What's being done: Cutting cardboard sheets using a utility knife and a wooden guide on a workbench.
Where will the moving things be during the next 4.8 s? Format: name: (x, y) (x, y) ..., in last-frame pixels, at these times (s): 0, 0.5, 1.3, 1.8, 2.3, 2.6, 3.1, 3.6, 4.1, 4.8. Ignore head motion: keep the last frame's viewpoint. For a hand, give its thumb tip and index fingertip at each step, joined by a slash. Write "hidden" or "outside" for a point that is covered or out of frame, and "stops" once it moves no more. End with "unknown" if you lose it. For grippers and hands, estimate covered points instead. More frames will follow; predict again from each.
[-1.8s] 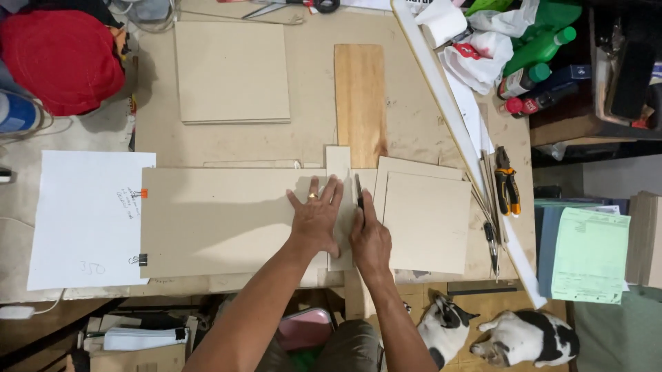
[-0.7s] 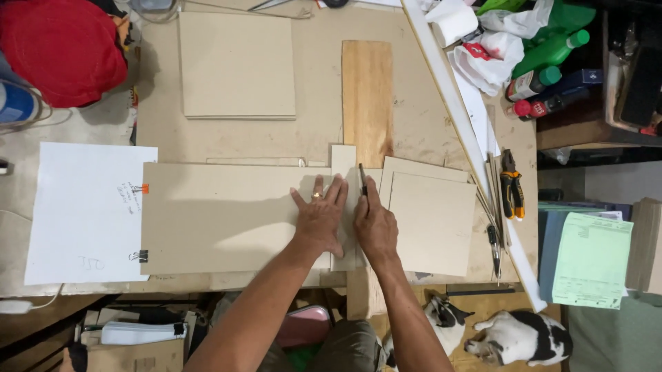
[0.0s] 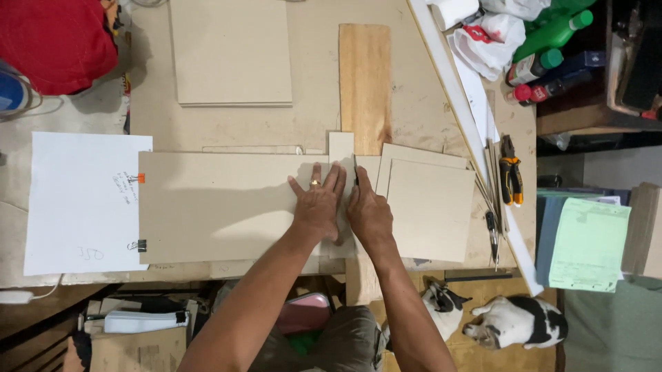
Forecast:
utility knife: (358, 178) (358, 268) (362, 187) (357, 176) (357, 211) (357, 261) (361, 283) (359, 176) (356, 175) (357, 271)
left hand: (329, 239)/(343, 172) (338, 251)/(343, 170) (334, 245)/(343, 175) (333, 243)/(344, 174) (325, 235)/(342, 174) (337, 250)/(342, 170) (336, 250)/(342, 171) (333, 244)/(343, 174) (329, 241)/(343, 173) (338, 251)/(343, 171)
right hand: (358, 195)/(358, 174) (356, 288)/(361, 260) (359, 205)/(365, 182) (356, 191)/(358, 170) (355, 226)/(357, 201) (357, 284)/(361, 256) (361, 303)/(365, 274) (358, 193)/(362, 169) (356, 190)/(358, 168) (357, 290)/(360, 261)

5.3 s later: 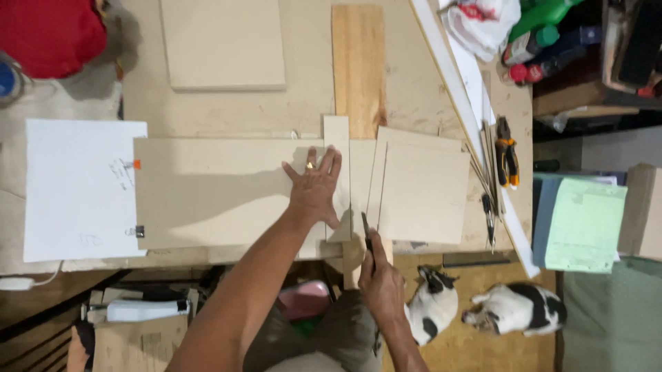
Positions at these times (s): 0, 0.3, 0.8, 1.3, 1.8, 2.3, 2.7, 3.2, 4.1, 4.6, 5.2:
utility knife: (368, 238) (378, 208) (355, 159) (352, 159) (354, 214) (355, 264) (373, 232) (355, 157) (353, 201) (356, 266) (376, 206)
square cardboard template sheet: (425, 193) (435, 189) (437, 190) (437, 190) (437, 190) (437, 190) (437, 190) (437, 190) (437, 190) (437, 190) (440, 185)
bunch of cut cardboard pieces: (414, 136) (391, 172) stops
left hand: (336, 230)/(338, 152) (331, 226)/(338, 157) (331, 226)/(339, 157) (328, 222)/(339, 156) (329, 223)/(339, 159) (334, 233)/(339, 154) (335, 232)/(339, 154) (332, 225)/(339, 157) (325, 219)/(339, 157) (335, 232)/(340, 154) (333, 227)/(338, 156)
right hand: (367, 256)/(373, 231) (377, 227)/(382, 200) (355, 174)/(358, 151) (352, 174)/(355, 153) (353, 232)/(355, 206) (356, 287)/(362, 254) (372, 253)/(379, 225) (354, 173)/(358, 149) (352, 216)/(352, 190) (360, 289)/(360, 260) (376, 226)/(380, 200)

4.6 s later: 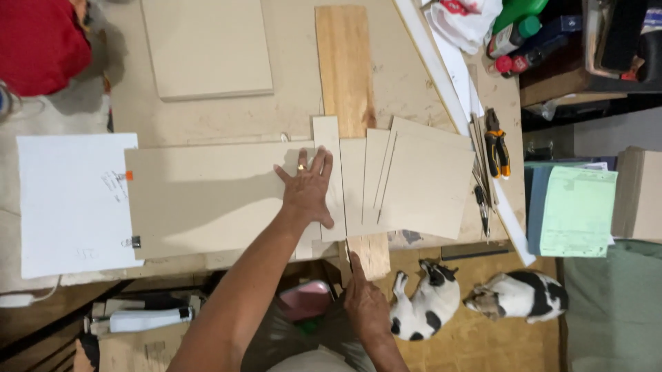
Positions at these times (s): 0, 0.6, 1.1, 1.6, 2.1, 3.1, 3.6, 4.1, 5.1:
utility knife: (352, 263) (368, 203) (344, 158) (343, 159) (348, 230) (389, 238) (475, 206) (464, 201) (469, 205)
narrow cardboard guide strip: (329, 179) (327, 177) (327, 175) (325, 176) (328, 179) (334, 180) (338, 162) stops
square cardboard template sheet: (426, 184) (430, 178) (432, 180) (432, 180) (432, 180) (432, 180) (432, 180) (424, 179) (387, 190)
bunch of cut cardboard pieces: (380, 175) (381, 168) (382, 169) (382, 169) (382, 169) (382, 169) (382, 169) (402, 167) (354, 168)
left hand: (328, 231)/(329, 153) (326, 226)/(327, 156) (324, 225)/(328, 156) (319, 221)/(328, 155) (328, 231)/(327, 153) (330, 232)/(328, 153) (366, 212)/(361, 178) (392, 177)/(386, 177) (349, 191)/(331, 187)
right hand: (357, 285)/(355, 257) (369, 223)/(371, 196) (344, 173)/(347, 150) (342, 172)/(342, 152) (346, 249)/(351, 220) (387, 251)/(400, 230) (465, 209)/(472, 213) (456, 198)/(459, 193) (413, 219)/(423, 214)

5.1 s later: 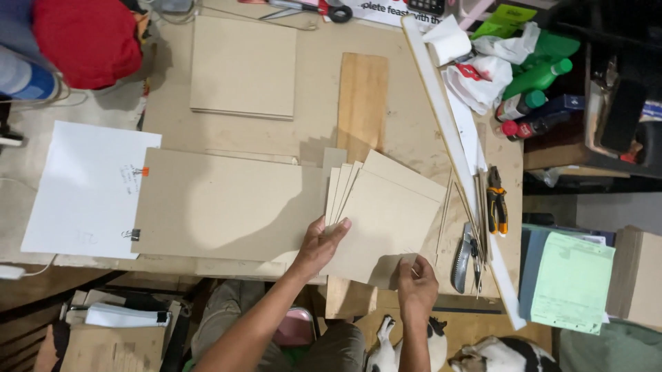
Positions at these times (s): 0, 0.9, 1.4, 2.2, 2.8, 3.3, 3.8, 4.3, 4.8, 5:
narrow cardboard guide strip: (332, 170) (332, 170) (332, 170) (332, 170) (332, 170) (317, 230) (365, 236) (407, 230) stops
square cardboard template sheet: (385, 227) (385, 235) (463, 229) (391, 216) (347, 209) (249, 228) (250, 241) (259, 237) (275, 230) (279, 228)
bunch of cut cardboard pieces: (357, 202) (357, 196) (373, 171) (361, 83) stops
left hand: (348, 222)/(332, 216) (326, 213)/(330, 221) (325, 174)/(304, 169) (284, 206)/(273, 189) (258, 221)/(257, 207) (201, 224)/(189, 203) (194, 230)/(179, 207) (200, 231)/(181, 208) (238, 221)/(223, 199) (248, 224)/(230, 202)
right hand: (405, 260)/(417, 257) (420, 268)/(430, 271) (484, 275)/(495, 252) unknown

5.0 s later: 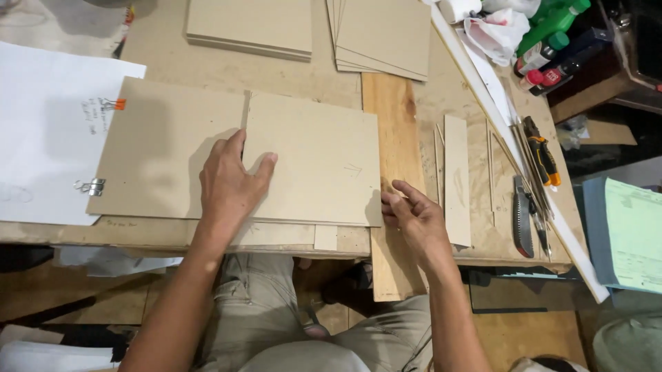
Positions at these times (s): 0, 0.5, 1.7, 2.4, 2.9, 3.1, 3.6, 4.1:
long cardboard stack with binder clips: (212, 153) (236, 158) (334, 161) (352, 173) (352, 176) (350, 175) (351, 175) (355, 177)
square cardboard template sheet: (312, 159) (319, 166) (413, 170) (427, 185) stops
wooden plank: (398, 174) (398, 174) (398, 174) (398, 174) (396, 251) (387, 249) (382, 249) (392, 247)
left hand: (269, 155)/(241, 134) (170, 131)/(128, 119) (247, 130)/(222, 114) (306, 195)/(294, 157) (337, 237)/(332, 182) (337, 235)/(331, 184) (338, 236)/(332, 185) (383, 238)/(385, 214)
right hand: (391, 197)/(394, 183) (392, 192)/(393, 179) (475, 192)/(475, 177) (446, 271)/(440, 280) (414, 273)/(412, 261) (406, 270)/(404, 256) (403, 270)/(392, 265) (492, 237)/(487, 225)

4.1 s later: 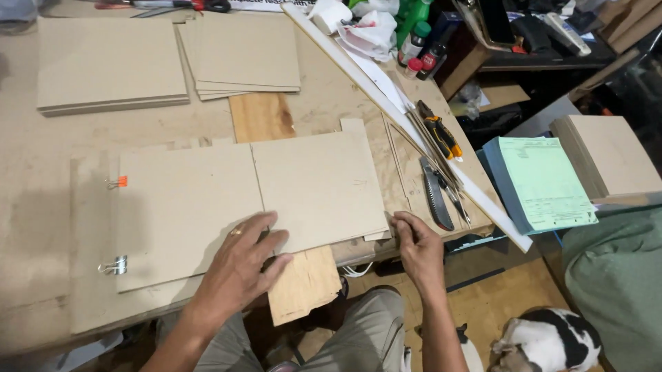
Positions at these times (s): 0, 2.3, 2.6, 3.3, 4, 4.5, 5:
narrow cardboard guide strip: (364, 170) hidden (230, 178) (202, 181) stops
long cardboard stack with binder clips: (248, 207) (195, 196) stops
square cardboard template sheet: (320, 192) (288, 177) (288, 194) (325, 187) (317, 188) (319, 188) (313, 189)
left hand: (290, 260)/(286, 236) (276, 246)/(269, 245) (297, 298)/(301, 306) (335, 157)/(329, 134) (353, 155)/(348, 138) (346, 136)/(357, 134) (346, 129)/(353, 127)

